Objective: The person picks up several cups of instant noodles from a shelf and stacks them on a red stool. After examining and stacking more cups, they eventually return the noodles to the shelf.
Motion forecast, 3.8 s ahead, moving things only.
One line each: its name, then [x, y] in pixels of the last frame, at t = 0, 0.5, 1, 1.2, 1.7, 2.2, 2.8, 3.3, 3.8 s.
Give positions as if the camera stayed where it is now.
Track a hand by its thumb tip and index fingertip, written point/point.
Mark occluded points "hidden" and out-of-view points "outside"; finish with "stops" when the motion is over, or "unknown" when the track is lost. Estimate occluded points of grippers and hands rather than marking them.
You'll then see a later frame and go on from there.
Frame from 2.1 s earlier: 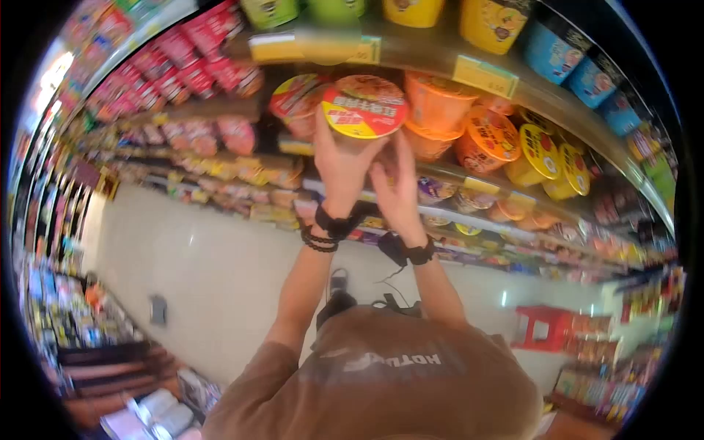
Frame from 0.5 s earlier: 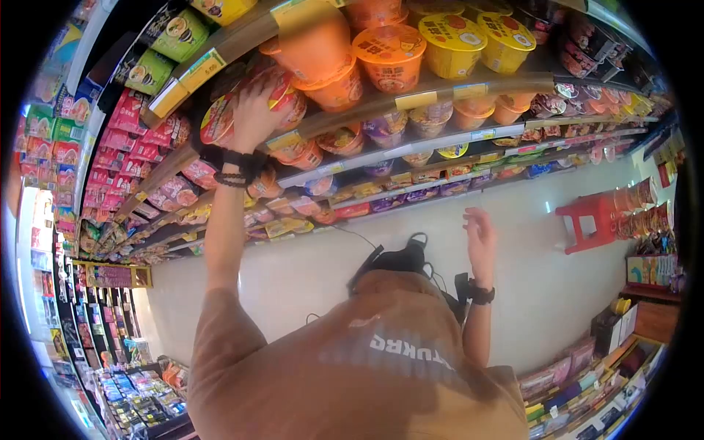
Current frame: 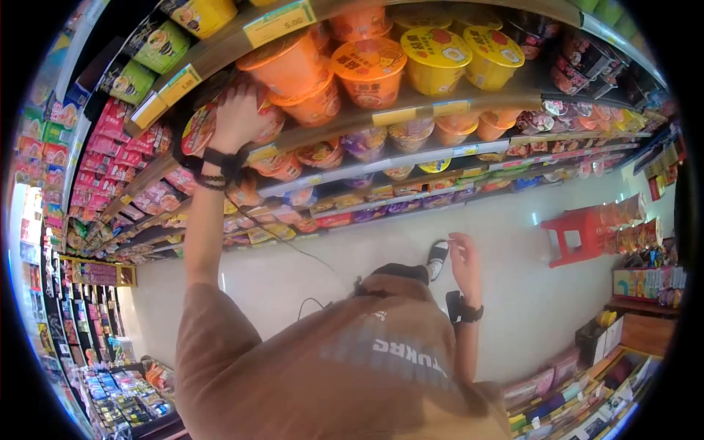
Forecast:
left hand: [272, 109]/[261, 80] [284, 110]/[282, 90] [274, 110]/[258, 84] [273, 110]/[260, 94] [285, 109]/[278, 101] [591, 200]/[592, 181] [652, 175]/[649, 169] [664, 201]/[666, 197] [673, 242]/[676, 240]
right hand: [454, 245]/[451, 235] [470, 239]/[467, 230] [449, 255]/[445, 246] [451, 251]/[447, 243] [476, 258]/[476, 249] [591, 229]/[597, 218] [662, 258]/[661, 260] [661, 265]/[661, 262] [658, 290]/[658, 286]

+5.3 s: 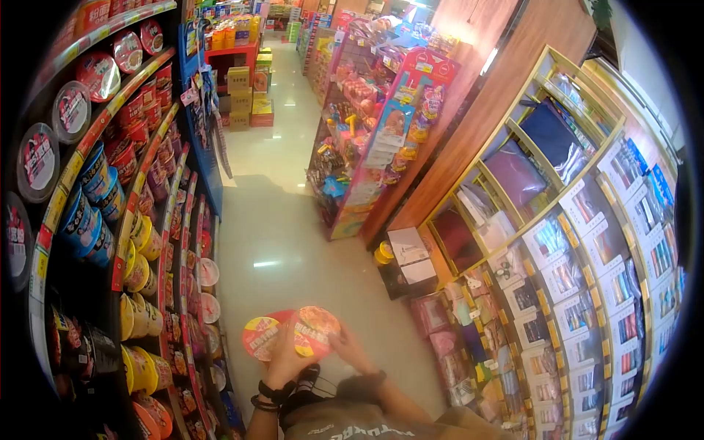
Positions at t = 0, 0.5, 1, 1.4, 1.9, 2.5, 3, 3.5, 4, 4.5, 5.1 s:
red instant noodle cup with red and yellow lid: [315, 331] [354, 332] [397, 352] [401, 380] outside hidden hidden hidden hidden hidden hidden
left hand: [321, 354]/[294, 317] [365, 354]/[339, 319] [420, 371]/[405, 347] [426, 404]/[409, 394] unknown
right hand: [329, 335]/[331, 321] [390, 334]/[386, 323] [420, 350]/[416, 336] [416, 375]/[413, 362] outside unknown

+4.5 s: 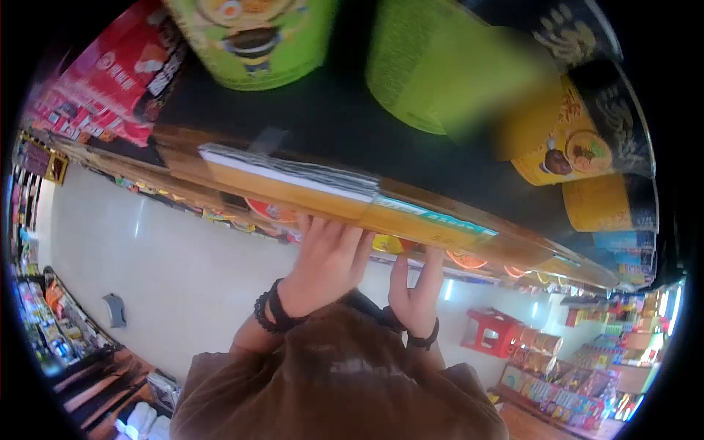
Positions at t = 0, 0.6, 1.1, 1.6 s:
red instant noodle cup with red and yellow lid: [387, 243] [387, 199] stops
left hand: [365, 241]/[368, 220] [385, 275]/[397, 257] [446, 383]/[455, 377] [340, 105]/[329, 94]
right hand: [402, 260]/[410, 232] [438, 340]/[442, 335] [481, 412]/[484, 408] [502, 410]/[502, 407]

